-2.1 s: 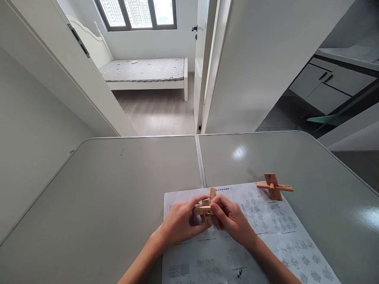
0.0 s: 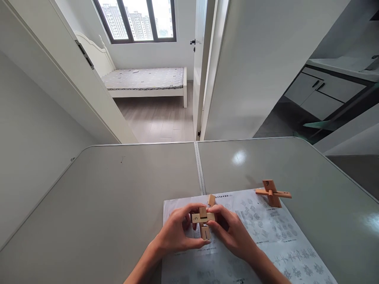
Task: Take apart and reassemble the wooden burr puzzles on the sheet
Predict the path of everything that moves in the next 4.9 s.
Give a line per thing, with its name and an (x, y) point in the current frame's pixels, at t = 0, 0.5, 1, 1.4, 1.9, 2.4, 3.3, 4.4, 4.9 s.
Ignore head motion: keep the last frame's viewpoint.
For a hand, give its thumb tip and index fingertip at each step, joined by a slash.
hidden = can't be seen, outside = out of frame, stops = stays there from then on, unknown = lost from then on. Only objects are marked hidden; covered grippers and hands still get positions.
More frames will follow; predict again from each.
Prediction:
light wooden burr puzzle: (203, 221) (202, 221) (202, 217) (194, 205) (198, 209) (199, 213) (200, 215) (204, 222) (203, 223)
light wooden key stick: (211, 200) (211, 200) (211, 200) (210, 208) (212, 215) (209, 218) (208, 220) (211, 224) (211, 224)
left hand: (207, 244)/(206, 210) (202, 223)/(205, 213) (208, 242)/(204, 208) (202, 221)/(195, 198) (206, 228)/(198, 203) (208, 232)/(201, 208) (206, 234)/(204, 207) stops
right hand: (209, 221)/(208, 219) (208, 221)/(208, 220) (210, 216)/(209, 216) (207, 215)/(209, 194) (212, 220)/(211, 206) (210, 222)/(207, 213) (209, 223)/(206, 217) (216, 226)/(210, 213) (215, 224)/(209, 213)

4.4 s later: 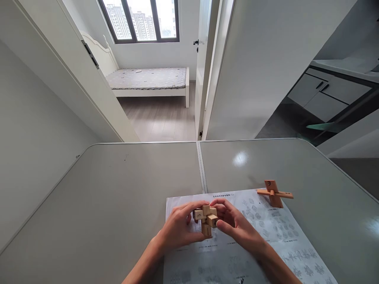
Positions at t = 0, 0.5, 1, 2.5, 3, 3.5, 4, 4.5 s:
light wooden burr puzzle: (206, 219) (206, 219) (203, 211) (201, 219) (235, 188) (256, 191) stops
light wooden key stick: (213, 221) (213, 221) (209, 211) hidden hidden hidden hidden hidden
left hand: (208, 235)/(210, 206) (207, 233)/(207, 206) (202, 217)/(202, 202) (204, 237)/(207, 210) (200, 215)/(201, 198) (199, 207)/(201, 208) (199, 205)/(199, 209) (198, 204)/(198, 209)
right hand: (219, 222)/(212, 210) (217, 220)/(211, 211) (200, 220)/(203, 205) (211, 214)/(213, 233) (238, 192)/(232, 202) (237, 213)/(235, 224) (228, 210)/(229, 220) (228, 210)/(231, 220)

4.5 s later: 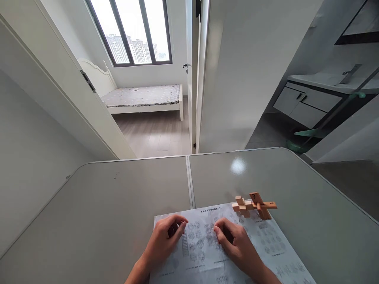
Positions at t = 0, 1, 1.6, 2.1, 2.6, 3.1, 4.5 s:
brown wooden slat with C-shaped notch: (258, 206) (258, 206) (258, 206) (258, 206) (258, 206) (258, 206) (223, 230)
brown wooden slat with side notch: (260, 206) (260, 206) (260, 206) (260, 206) (260, 206) (258, 203) (225, 239)
brown wooden slat with oval slot: (263, 205) (263, 205) (263, 205) (263, 205) (263, 205) (263, 204) (222, 241)
left hand: (185, 223)/(187, 229) (185, 222)/(186, 227) (185, 222)/(186, 228) (185, 223)/(187, 228) (186, 224)/(187, 229) (186, 223)/(187, 229) outside/(225, 219)
right hand: (215, 228)/(219, 239) (216, 232)/(222, 239) (217, 226)/(231, 238) (234, 219)/(246, 235) (243, 213)/(250, 231) (259, 203)/(261, 225) (216, 249)/(210, 262)

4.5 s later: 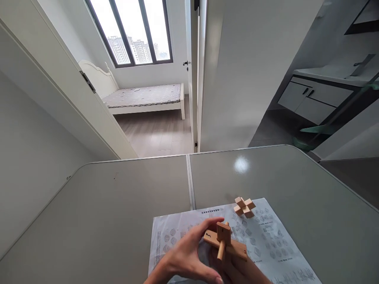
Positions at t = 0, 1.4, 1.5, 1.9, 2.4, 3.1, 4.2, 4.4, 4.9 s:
brown wooden slat with C-shaped notch: (224, 234) (223, 231) (223, 229) (223, 217) (222, 218) (223, 216) (218, 224) (216, 224) (202, 205)
brown wooden slat with side notch: (226, 244) (213, 230) (213, 229) (215, 215) (214, 217) (214, 213) (216, 207) (218, 206) (221, 209)
brown wooden slat with oval slot: (223, 245) (221, 233) (221, 232) (220, 221) (219, 223) (218, 221) (221, 213) stops
left hand: outside/(226, 222) (231, 271)/(216, 212) (232, 272)/(212, 208) (225, 251)/(206, 208) (224, 253)/(206, 212) (219, 242)/(212, 224) (210, 221)/(210, 223) (206, 220)/(206, 225) (193, 205)/(196, 201)
right hand: (216, 254)/(210, 268) (226, 222)/(225, 245) (228, 222)/(223, 244) (229, 217)/(219, 237) (228, 219)/(212, 234) (226, 222)/(225, 245) (225, 221)/(225, 243) (227, 218)/(233, 248) (228, 218)/(229, 237)

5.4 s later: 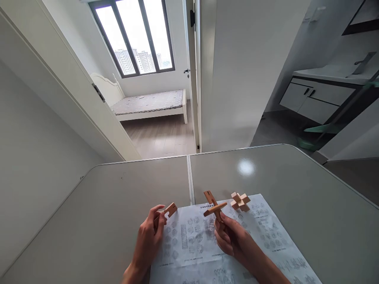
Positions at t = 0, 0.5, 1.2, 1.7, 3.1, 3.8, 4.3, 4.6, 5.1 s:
brown wooden slat with C-shaped notch: (169, 211) (165, 220) (160, 227) stops
brown wooden slat with side notch: (214, 206) (211, 213) (199, 245) (198, 247) (197, 238) (199, 240) (193, 244) (184, 229) (164, 236)
brown wooden slat with oval slot: (215, 209) (212, 218) (204, 247) (204, 248) (212, 239) (213, 248) (206, 253) (195, 260) (173, 237)
left hand: (164, 214)/(165, 210) (161, 223)/(161, 224) (186, 228)/(193, 231) (186, 233)/(194, 234) (192, 237)/(190, 242) (197, 246)/(198, 244) (210, 266)/(216, 251) (193, 256)/(206, 251) (187, 247)/(200, 247)
right hand: (221, 213)/(225, 236) (218, 219)/(218, 238) (212, 245)/(206, 256) (215, 245)/(199, 231) (209, 230)/(209, 217) (212, 229)/(211, 229) (211, 233)/(202, 229) (212, 232)/(205, 228) (211, 231)/(207, 231)

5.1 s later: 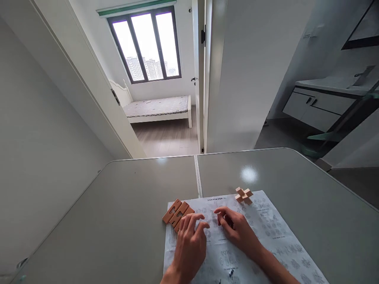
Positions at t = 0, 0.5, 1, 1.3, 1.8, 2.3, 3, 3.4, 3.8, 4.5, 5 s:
light wooden burr puzzle: (243, 196) (243, 196) (238, 195) (226, 214) (215, 237) (212, 233) (209, 229) (208, 227) stops
left hand: (197, 228)/(208, 229) (210, 240)/(220, 248) (210, 239)/(220, 245) (213, 234)/(210, 218) (218, 263)/(217, 224) (221, 257)/(209, 221) (223, 247)/(207, 221) (218, 239)/(206, 220) (199, 220)/(205, 216) (196, 216)/(209, 216) (213, 233)/(213, 218)
right hand: (218, 216)/(215, 217) (242, 192)/(229, 200) (237, 195)/(236, 208) (231, 219)/(239, 241) (226, 245)/(220, 262) (218, 239)/(218, 251) (213, 232)/(211, 238) (214, 228)/(212, 235) (213, 244)/(212, 212) (215, 230)/(212, 225) (217, 228)/(215, 228)

